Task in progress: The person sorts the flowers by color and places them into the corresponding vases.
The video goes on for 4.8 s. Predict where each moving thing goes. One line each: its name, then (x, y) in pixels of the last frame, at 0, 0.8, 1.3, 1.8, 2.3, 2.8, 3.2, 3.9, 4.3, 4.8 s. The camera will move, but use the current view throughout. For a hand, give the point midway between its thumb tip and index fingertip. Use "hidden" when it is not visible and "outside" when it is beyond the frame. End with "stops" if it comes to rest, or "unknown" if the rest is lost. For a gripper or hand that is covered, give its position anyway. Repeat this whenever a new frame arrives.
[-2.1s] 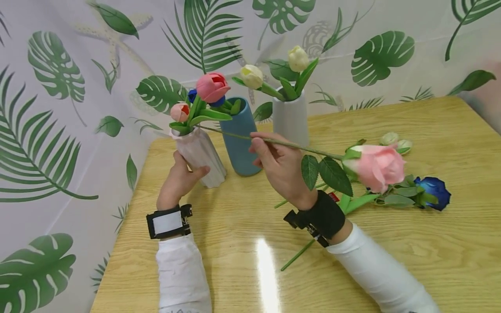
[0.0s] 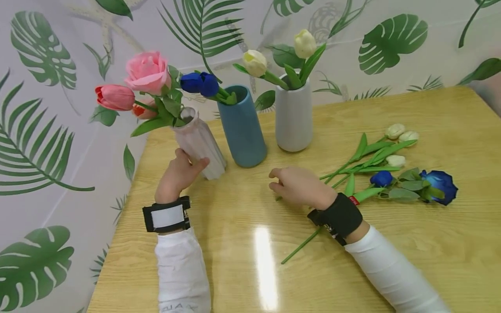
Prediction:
white tulip: (360, 153) (360, 153) (360, 153) (360, 153) (366, 153) (356, 143) (348, 138) (351, 139) (354, 138) (354, 136)
left hand: (207, 155) (214, 165) (214, 165) (214, 164) (214, 164) (215, 165) (228, 177) (284, 146) (291, 127) (292, 126)
right hand: (275, 179) (317, 171) (320, 169) (331, 174) (325, 178) (311, 154) (318, 133) (327, 137) stops

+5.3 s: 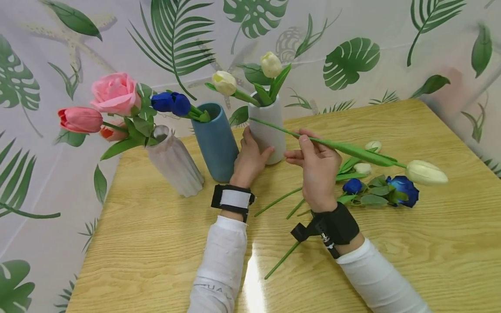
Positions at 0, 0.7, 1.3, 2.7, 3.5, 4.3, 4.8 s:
white tulip: (344, 149) (322, 149) (267, 56) (236, 70) stops
white tulip: (342, 177) (342, 177) (342, 177) (342, 177) (342, 177) (328, 176) (330, 173)
right hand: (303, 135) (288, 127) (267, 95) (281, 169) (286, 194) (289, 198) (288, 189)

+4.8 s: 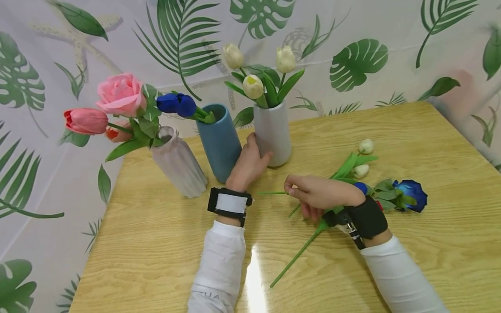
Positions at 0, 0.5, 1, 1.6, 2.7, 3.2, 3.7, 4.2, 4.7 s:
white tulip: (344, 180) (323, 171) (311, 177) (303, 176) (347, 166) (319, 217) (326, 180) (315, 144) (281, 89)
right hand: (293, 191) (281, 170) (284, 172) (284, 170) (290, 168) (296, 167) (292, 125) (281, 112) (274, 108)

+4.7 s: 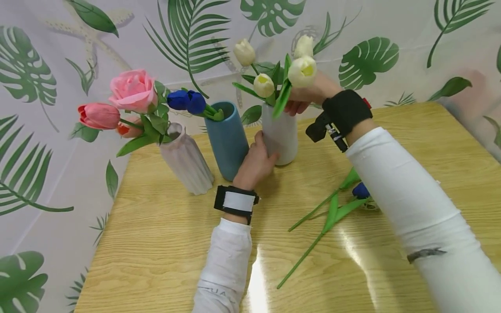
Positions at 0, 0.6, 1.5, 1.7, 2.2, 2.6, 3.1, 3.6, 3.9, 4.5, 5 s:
white tulip: (290, 87) (319, 56) (282, 79) (286, 90) stops
blue tulip: (328, 225) (328, 225) (328, 225) (328, 225) (328, 225) (328, 225) (328, 225) (340, 209) (333, 215) (322, 211) (316, 189)
right hand: (283, 106) (287, 99) (289, 99) (292, 99) (296, 128) (292, 166) (305, 222) (311, 240) (305, 239) (296, 229) (296, 187)

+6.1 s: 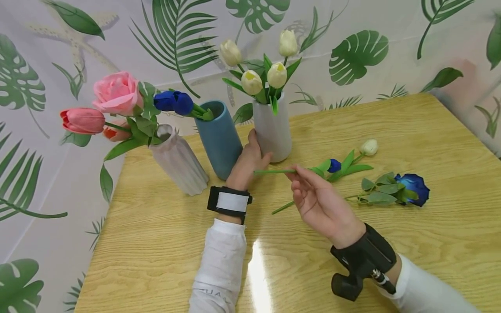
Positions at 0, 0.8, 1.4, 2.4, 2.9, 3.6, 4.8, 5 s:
blue tulip: (305, 171) (346, 155) (327, 145) (210, 75) (197, 102) stops
left hand: (269, 140) (262, 164) (230, 158) (224, 140) stops
right hand: (301, 165) (303, 146) (270, 125) (229, 109) (234, 113) (250, 155) (313, 176) (311, 194)

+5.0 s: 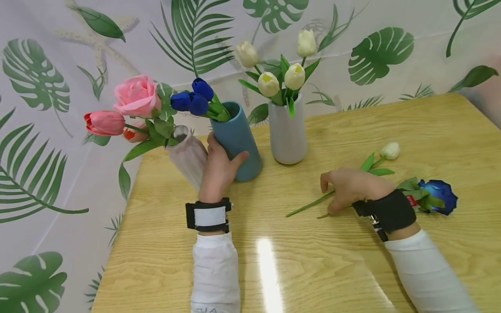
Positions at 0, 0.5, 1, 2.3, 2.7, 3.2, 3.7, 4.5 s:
white tulip: (364, 170) (357, 177) (339, 158) (323, 162) (327, 161) (329, 157) (361, 155) (398, 157)
right hand: (327, 198) (320, 202) (309, 167) (313, 153) (307, 152) (304, 152) (317, 149) (331, 118)

